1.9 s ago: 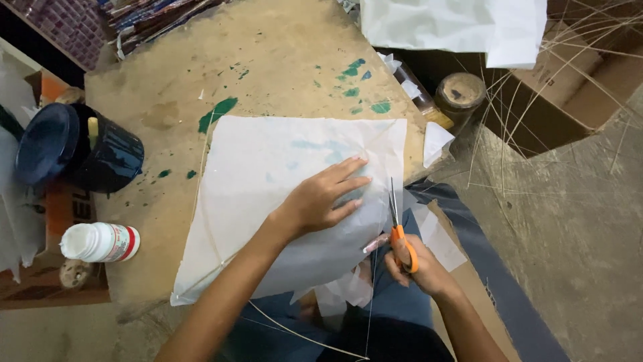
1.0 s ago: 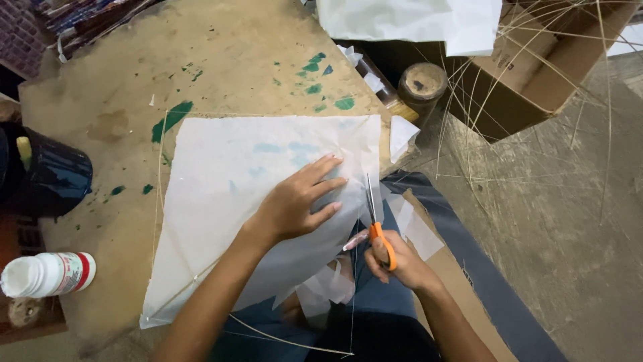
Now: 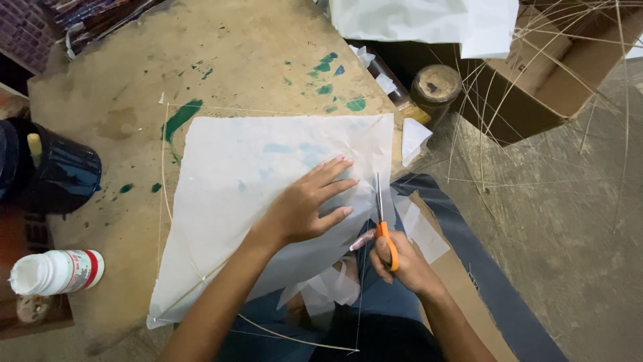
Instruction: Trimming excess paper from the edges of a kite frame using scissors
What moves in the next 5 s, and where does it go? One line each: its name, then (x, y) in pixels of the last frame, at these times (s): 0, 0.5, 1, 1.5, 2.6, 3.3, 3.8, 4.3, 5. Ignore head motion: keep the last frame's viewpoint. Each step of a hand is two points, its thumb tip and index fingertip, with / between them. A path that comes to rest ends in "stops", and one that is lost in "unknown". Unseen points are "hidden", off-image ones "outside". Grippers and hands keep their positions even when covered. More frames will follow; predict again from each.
orange-handled scissors: (383, 228) (380, 225) (379, 221) (381, 216) (381, 209) (381, 207) (380, 203) (381, 201) (381, 198)
left hand: (350, 210)/(359, 182) (350, 211)/(361, 182) (350, 211)/(359, 182) (350, 211)/(359, 182) (346, 201)/(359, 178) (329, 178)/(336, 155) (337, 183)/(339, 154) stops
right hand: (377, 235)/(353, 248) (372, 233)/(351, 247) (372, 224)/(348, 242) (378, 217)/(351, 237) (378, 206)/(354, 238) (373, 207)/(358, 234) (373, 206)/(353, 226) (374, 203)/(356, 228) (376, 199)/(356, 224)

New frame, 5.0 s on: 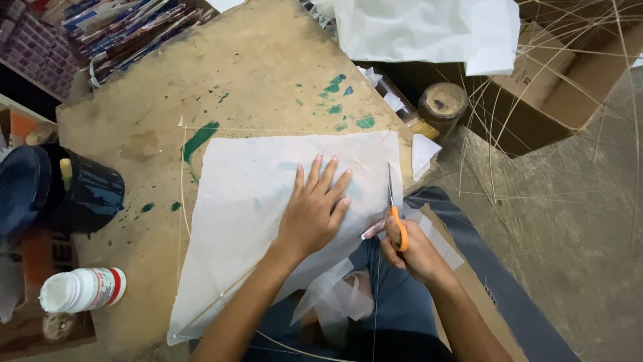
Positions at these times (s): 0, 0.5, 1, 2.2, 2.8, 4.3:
orange-handled scissors: (394, 213) (396, 220) (397, 229) (385, 232) (386, 232) (384, 223)
white paper kite with stick frame: (289, 220) (289, 222) (287, 225) (280, 242) stops
left hand: (349, 198)/(351, 172) (350, 203)/(350, 175) (348, 220)/(345, 186) (348, 229)/(352, 198) stops
right hand: (388, 214)/(370, 239) (391, 218)/(372, 248) (391, 229)/(380, 259) (376, 236)/(357, 256) (379, 235)/(357, 257) (373, 227)/(356, 246)

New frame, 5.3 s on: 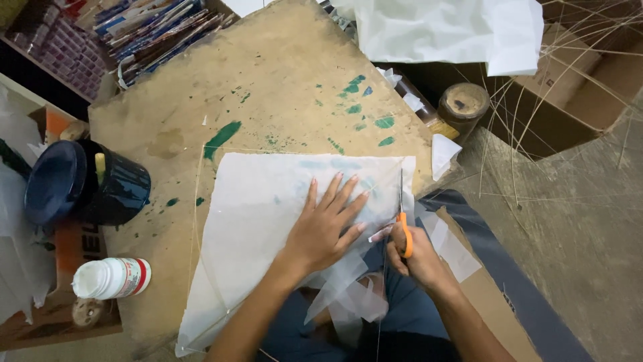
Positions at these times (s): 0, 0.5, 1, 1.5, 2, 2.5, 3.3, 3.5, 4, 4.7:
orange-handled scissors: (403, 218) (406, 225) (418, 235) (418, 233) (416, 233) (416, 233) (418, 228) (417, 225) (419, 221) (418, 215)
left hand: (366, 225)/(370, 195) (364, 237)/(367, 204) (373, 249)/(380, 218) (376, 231)/(383, 202) stops
right hand: (393, 219)/(381, 245) (403, 225)/(381, 250) (415, 237)/(389, 259) (413, 236)/(387, 255) (408, 237)/(386, 255) (410, 237)/(384, 255) (410, 230)/(383, 244) (410, 229)/(384, 242) (413, 223)/(383, 238) (410, 217)/(385, 234)

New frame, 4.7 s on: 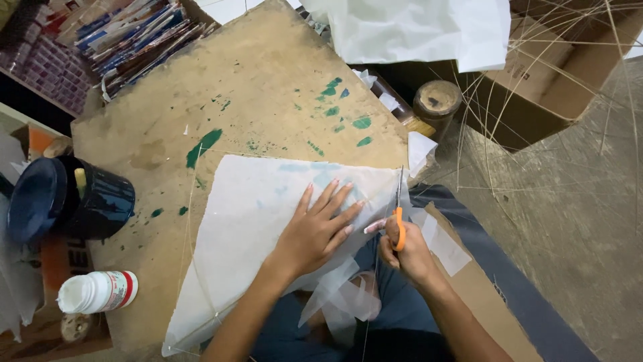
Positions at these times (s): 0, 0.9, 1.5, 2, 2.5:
orange-handled scissors: (399, 212) (402, 210) (404, 203) (408, 201) (407, 198)
right hand: (391, 214)/(368, 232) (400, 210)/(372, 229) (404, 202)/(378, 228) (408, 203)/(382, 228) (405, 199)/(396, 235)

